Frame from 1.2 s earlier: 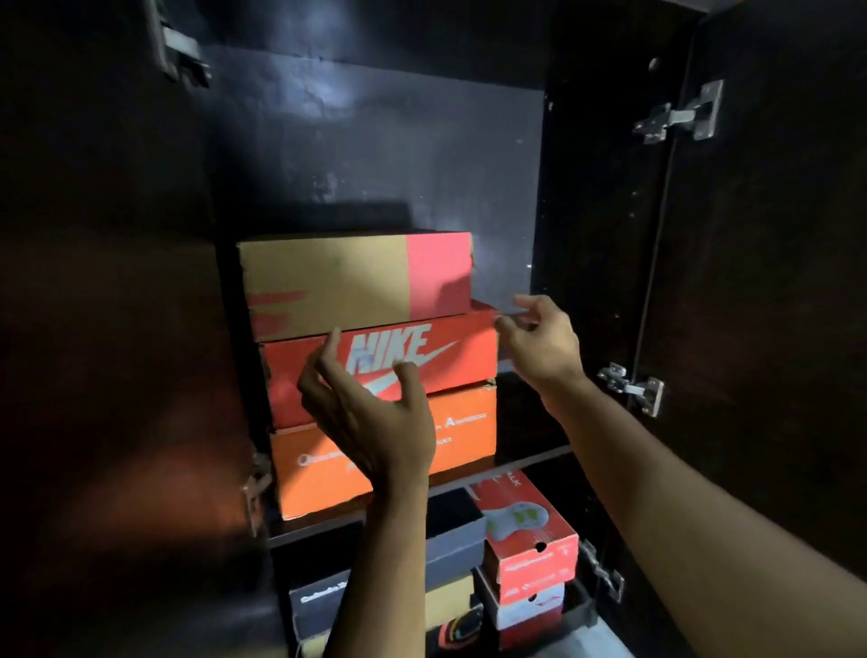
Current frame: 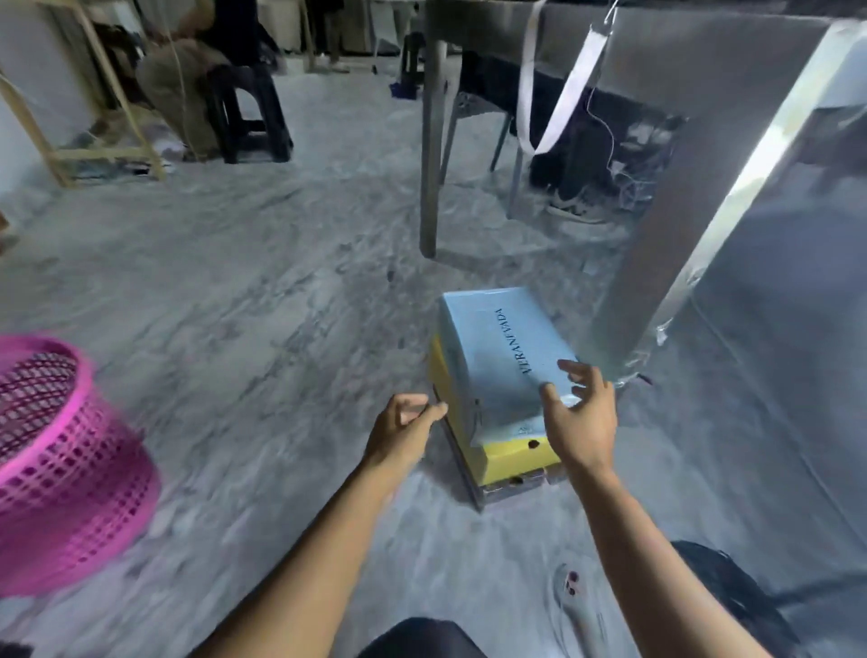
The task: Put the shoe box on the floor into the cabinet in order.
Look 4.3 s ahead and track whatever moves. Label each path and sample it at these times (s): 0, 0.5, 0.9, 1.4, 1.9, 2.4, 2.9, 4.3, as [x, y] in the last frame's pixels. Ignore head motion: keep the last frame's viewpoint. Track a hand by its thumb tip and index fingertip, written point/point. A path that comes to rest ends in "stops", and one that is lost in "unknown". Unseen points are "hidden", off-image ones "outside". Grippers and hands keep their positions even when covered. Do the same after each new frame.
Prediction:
light blue Veranevada shoe box: [504, 358] [503, 367] [414, 392] [113, 536] outside outside hidden hidden
left hand: [445, 401]/[431, 399] [472, 397]/[456, 396] [335, 448]/[339, 443] outside unknown
right hand: [544, 387]/[553, 369] [560, 397]/[566, 418] [469, 337]/[480, 343] outside/[75, 400] unknown

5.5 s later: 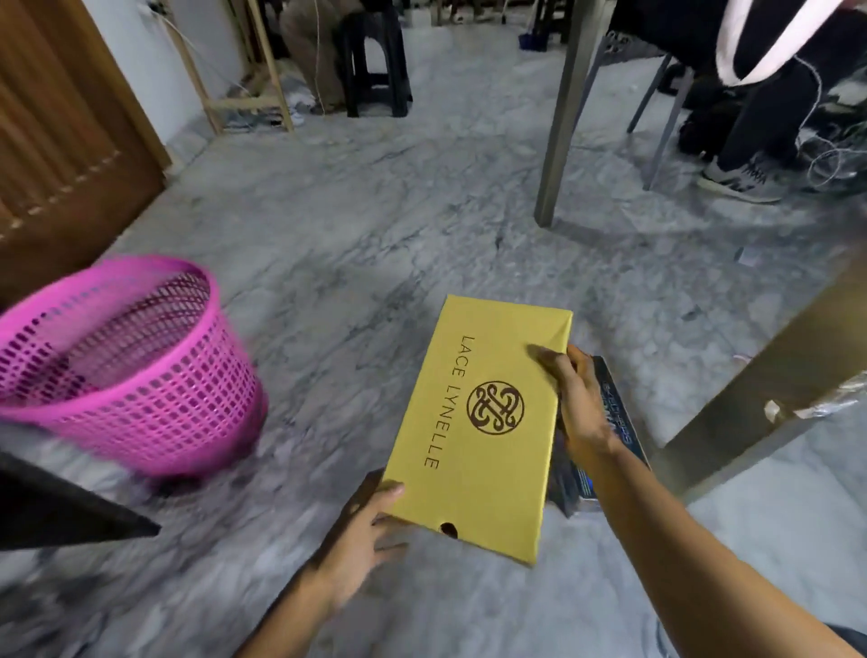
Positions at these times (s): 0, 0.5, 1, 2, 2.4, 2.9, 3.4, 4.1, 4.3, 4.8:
yellow Lace Lynelle shoe box: [480, 421] [76, 554] hidden hidden hidden hidden hidden hidden hidden hidden
black Skechers shoe box: [607, 434] [607, 434] [607, 434] [607, 434] [607, 434] [607, 434] [607, 434] [582, 426] [553, 433] [412, 409]
left hand: [407, 491]/[408, 475] outside unknown
right hand: [532, 349]/[541, 346] [162, 378]/[165, 311] unknown

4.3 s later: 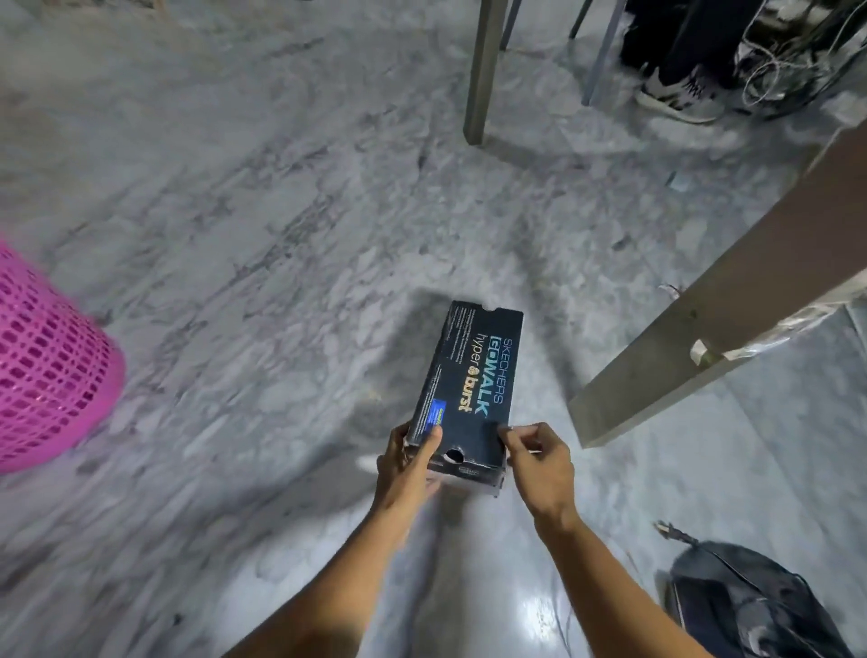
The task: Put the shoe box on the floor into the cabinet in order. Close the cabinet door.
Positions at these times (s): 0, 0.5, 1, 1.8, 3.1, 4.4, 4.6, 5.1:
black Skechers shoe box: [469, 389] [277, 378] hidden hidden hidden hidden hidden hidden
left hand: [440, 429]/[432, 427] [169, 487]/[186, 429] unknown
right hand: [504, 429]/[510, 440] [329, 281]/[357, 263] unknown

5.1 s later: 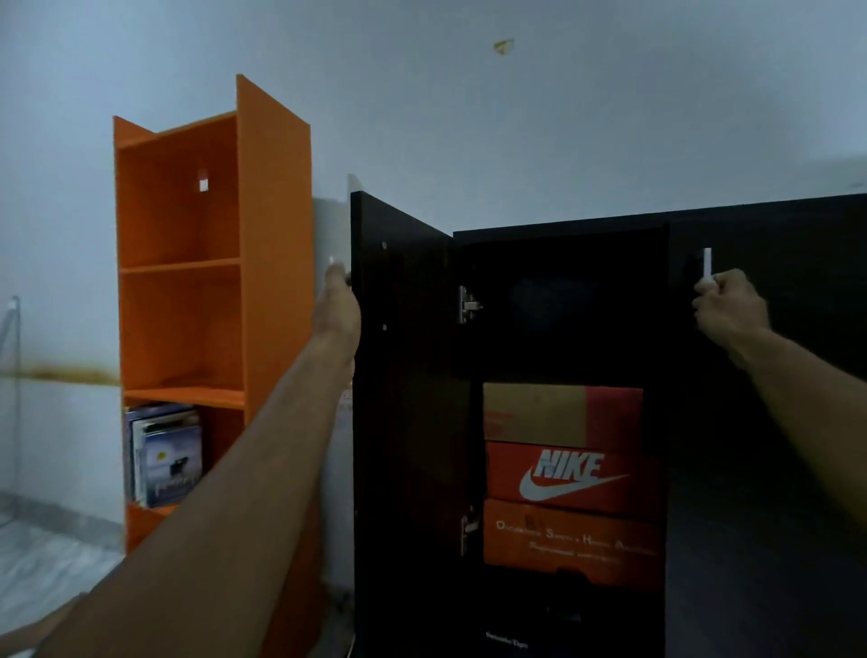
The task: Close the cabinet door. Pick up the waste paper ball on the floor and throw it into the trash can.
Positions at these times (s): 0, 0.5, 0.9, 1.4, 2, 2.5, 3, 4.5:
dark cabinet door: [772, 454] [787, 456] [770, 457] [771, 457] [760, 474] outside stops
dark cabinet door: [404, 434] [501, 422] [548, 421] [539, 401] [532, 415] outside stops
left hand: [340, 258]/[348, 274] [499, 285]/[519, 297] [615, 289]/[622, 305] [623, 308]/[624, 302] [633, 324]/[620, 304] unknown
right hand: [704, 285]/[702, 287] [691, 290]/[681, 295] stops

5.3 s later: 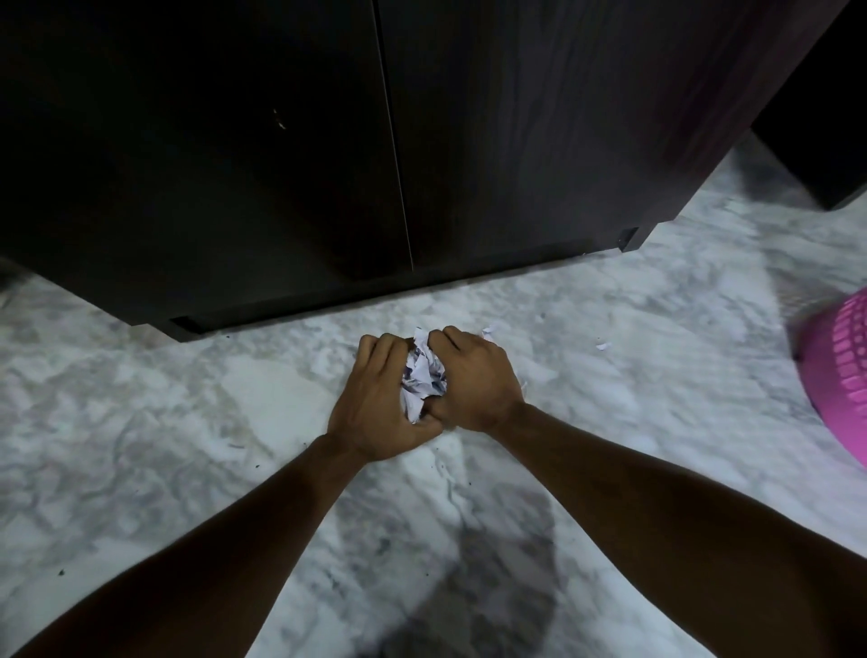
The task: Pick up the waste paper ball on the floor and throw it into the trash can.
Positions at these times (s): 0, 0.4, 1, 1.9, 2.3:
crumpled white paper wad: [413, 387] [415, 393] [443, 384] [526, 379] [599, 358]
crumpled white paper wad: [432, 364] [457, 371] [532, 322] [633, 353] [675, 343]
left hand: [439, 407]/[423, 357] [437, 398]/[419, 371] [449, 366]/[439, 371] [527, 383]/[511, 356] [583, 338]/[562, 320]
right hand: [419, 393]/[437, 358] [437, 382]/[465, 373] [511, 310]/[522, 324] [607, 333]/[626, 346] [644, 331]/[663, 342]

